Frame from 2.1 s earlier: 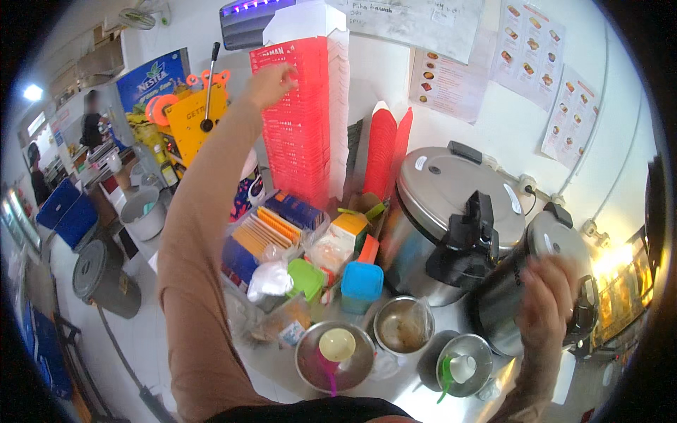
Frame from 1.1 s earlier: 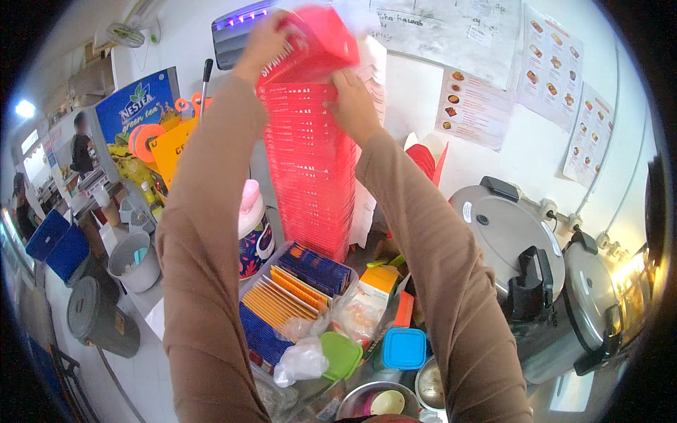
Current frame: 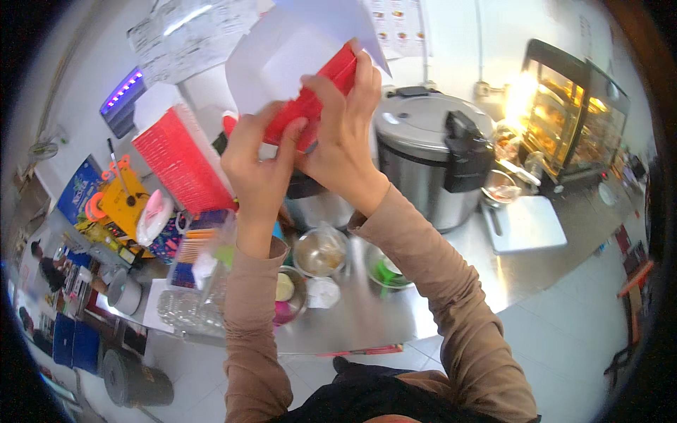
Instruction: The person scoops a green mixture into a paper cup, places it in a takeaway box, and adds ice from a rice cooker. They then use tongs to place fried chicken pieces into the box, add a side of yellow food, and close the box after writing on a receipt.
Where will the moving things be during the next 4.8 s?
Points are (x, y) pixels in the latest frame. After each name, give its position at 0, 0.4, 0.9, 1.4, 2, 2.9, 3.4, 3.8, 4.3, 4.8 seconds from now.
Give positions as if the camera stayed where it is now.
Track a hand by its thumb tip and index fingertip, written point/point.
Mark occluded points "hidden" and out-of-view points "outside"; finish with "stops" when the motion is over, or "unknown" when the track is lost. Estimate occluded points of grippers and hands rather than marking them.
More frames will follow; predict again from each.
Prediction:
red and white takeaway box: (301, 85) (503, 162) (521, 203) (490, 248) (489, 245) (556, 221) (568, 209) stops
red and white takeaway box: (296, 66) (522, 149) (545, 216) (529, 248) (542, 231) (577, 206) (588, 199) stops
paper-wrapped rice ball: (451, 264) (451, 264) (451, 264) (451, 264) (450, 263) (564, 216) stops
paper-wrapped rice ball: hidden hidden hidden hidden hidden hidden (484, 121) (455, 145) (514, 140) (552, 178)
large rice cooker lid: (428, 125) (428, 125) (428, 125) (428, 125) (428, 125) (421, 126) (413, 90) (412, 71) (415, 80) (418, 91)
left hand: (293, 123)/(276, 104) (504, 194)/(496, 186) (533, 240)/(525, 213) (517, 249)/(507, 238) (452, 261)/(433, 258) (471, 149)/(447, 118) (435, 41)/(426, 37) (433, 5)/(435, 9) unknown
right hand: (286, 130)/(305, 77) (491, 220)/(501, 194) (549, 253)/(567, 222) (547, 267)/(546, 240) (507, 244)/(507, 227) (567, 219)/(565, 211) (554, 145)/(555, 139) (462, 153)/(443, 145) (517, 157)/(493, 123) (538, 174)/(526, 128)

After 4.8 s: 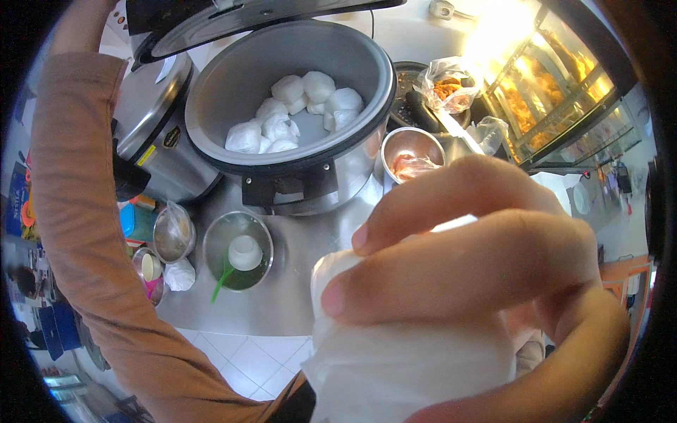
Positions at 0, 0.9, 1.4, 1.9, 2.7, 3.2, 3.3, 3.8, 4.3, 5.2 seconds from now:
paper-wrapped rice ball: (407, 344) (428, 308) (445, 242) (478, 249) (621, 254) (609, 252) (602, 234) (530, 227) (464, 253) (395, 268)
large rice cooker lid: (259, 16) (255, 16) (253, 16) (276, 73) stops
right hand: (320, 366)/(205, 350) (496, 398)/(267, 185) (502, 258)/(406, 174) (484, 246)/(468, 227) (617, 234)/(617, 225) (613, 247)/(606, 216) (604, 242)/(592, 204) (533, 230)/(528, 210) (469, 244)/(458, 237) (403, 284)/(398, 271)

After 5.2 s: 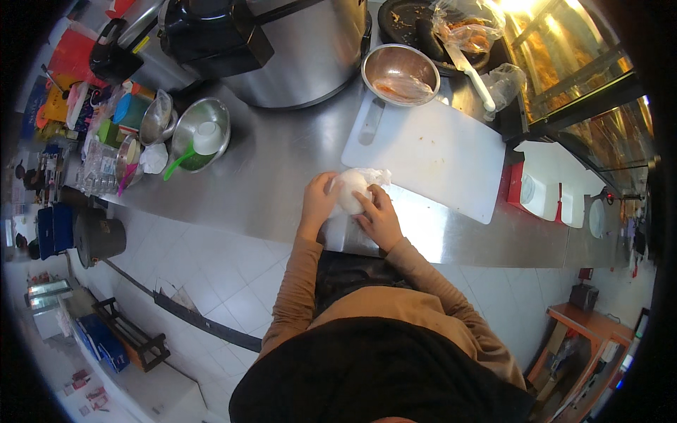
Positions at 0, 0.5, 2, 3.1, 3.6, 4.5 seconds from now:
paper-wrapped rice ball: (354, 190) (351, 187) (348, 188) (346, 186) (339, 184) (359, 185)
left hand: (338, 181)/(333, 174) (325, 186)/(327, 180) (321, 194)/(322, 184) (212, 381)/(225, 367) (189, 419)/(199, 411) (327, 199)/(316, 189)
right hand: (361, 214)/(357, 195) (356, 205)/(355, 187) (349, 208)/(345, 197) (342, 191)/(338, 185) (328, 202)/(322, 198) (380, 187)/(390, 174)

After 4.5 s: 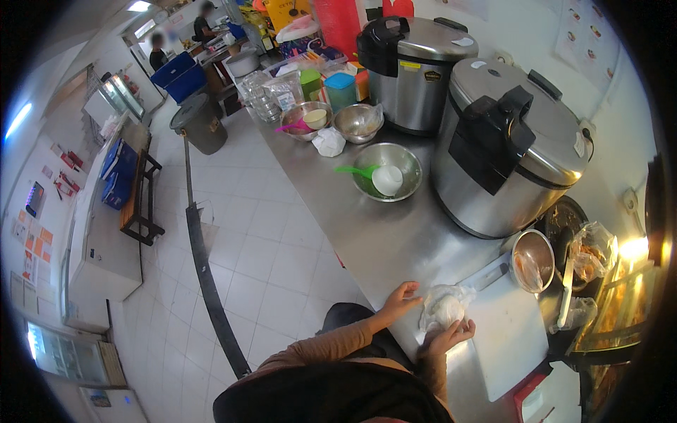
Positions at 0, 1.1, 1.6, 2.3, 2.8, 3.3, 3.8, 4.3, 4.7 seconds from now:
left hand: (420, 298)/(417, 285) (425, 305)/(428, 296) (426, 304)/(428, 300) (426, 305)/(426, 301) (426, 304)/(426, 301) (426, 304)/(426, 302) (417, 298)/(419, 298) (413, 285)/(420, 285) (421, 287)/(425, 282)

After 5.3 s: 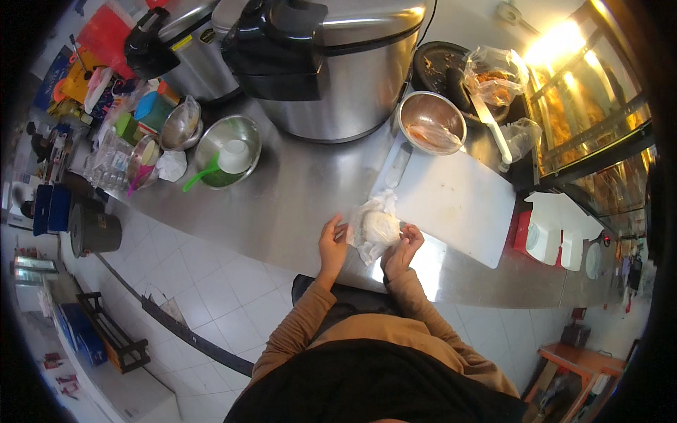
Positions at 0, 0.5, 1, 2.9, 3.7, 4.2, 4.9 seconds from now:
paper-wrapped rice ball: (379, 227) (378, 210) (206, 207) (187, 165) stops
paper-wrapped rice ball: hidden hidden hidden (350, 29) (519, 270) (554, 257) (562, 246)
large rice cooker lid: (328, 16) (328, 16) (328, 16) outside outside outside outside
clear plastic glove: (520, 139) (520, 139) (520, 139) (520, 139) (520, 139) (520, 139) (524, 173)
left hand: (347, 228)/(342, 215) (378, 238)/(374, 215) (220, 208)/(193, 209) unknown
right hand: (404, 238)/(410, 227) (389, 240)/(390, 224) (361, 238)/(356, 233) (354, 38)/(346, 37) (520, 275)/(515, 269) (554, 255)/(559, 252) (522, 209)/(518, 199)

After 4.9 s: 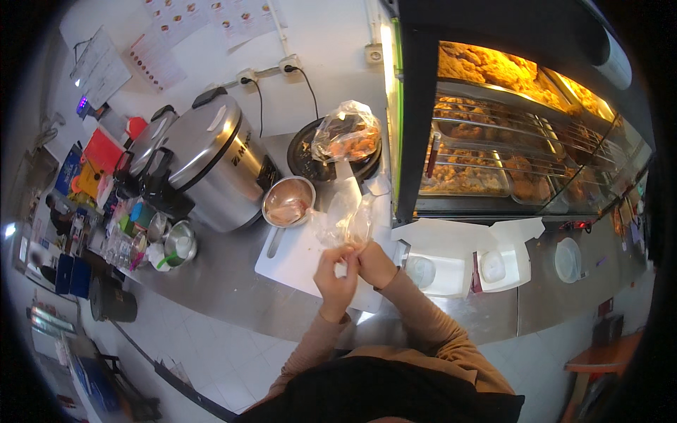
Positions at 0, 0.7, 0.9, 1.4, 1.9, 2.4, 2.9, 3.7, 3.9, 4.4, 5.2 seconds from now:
clear plastic glove: (344, 219) (389, 255) (438, 211) (467, 186) (423, 188) (621, 207) (618, 210) (605, 182) (602, 169) (596, 155) (607, 177)
sliding glass door with red handle: (502, 143) (502, 143) (502, 150) (524, 154) (491, 130) (473, 127) stops
sliding glass door with red handle: (603, 169) (603, 169) (603, 169) (603, 169) (603, 169) (599, 173) (595, 172) (551, 154) stops
metal tongs: hidden hidden hidden hidden hidden hidden hidden (601, 175) (596, 155) (587, 141) (595, 162)
left hand: (352, 251)/(346, 247) (400, 315)/(404, 314) (388, 300)/(390, 298) (422, 272)/(423, 271) (481, 260)/(480, 260) (470, 257)/(469, 258) (484, 251)/(485, 252) (470, 259)/(469, 260) (478, 257)/(478, 258) (479, 263)/(480, 263) (462, 279)/(462, 280)
right hand: (352, 252)/(345, 244) (419, 227)/(380, 206) (422, 195)/(433, 176) (454, 169)/(459, 167) (432, 196)/(425, 179) (625, 189)/(627, 191) (619, 194)/(617, 189) (602, 169)/(601, 168) (594, 171)/(593, 167) (592, 162)/(592, 160) (603, 151)/(598, 148)

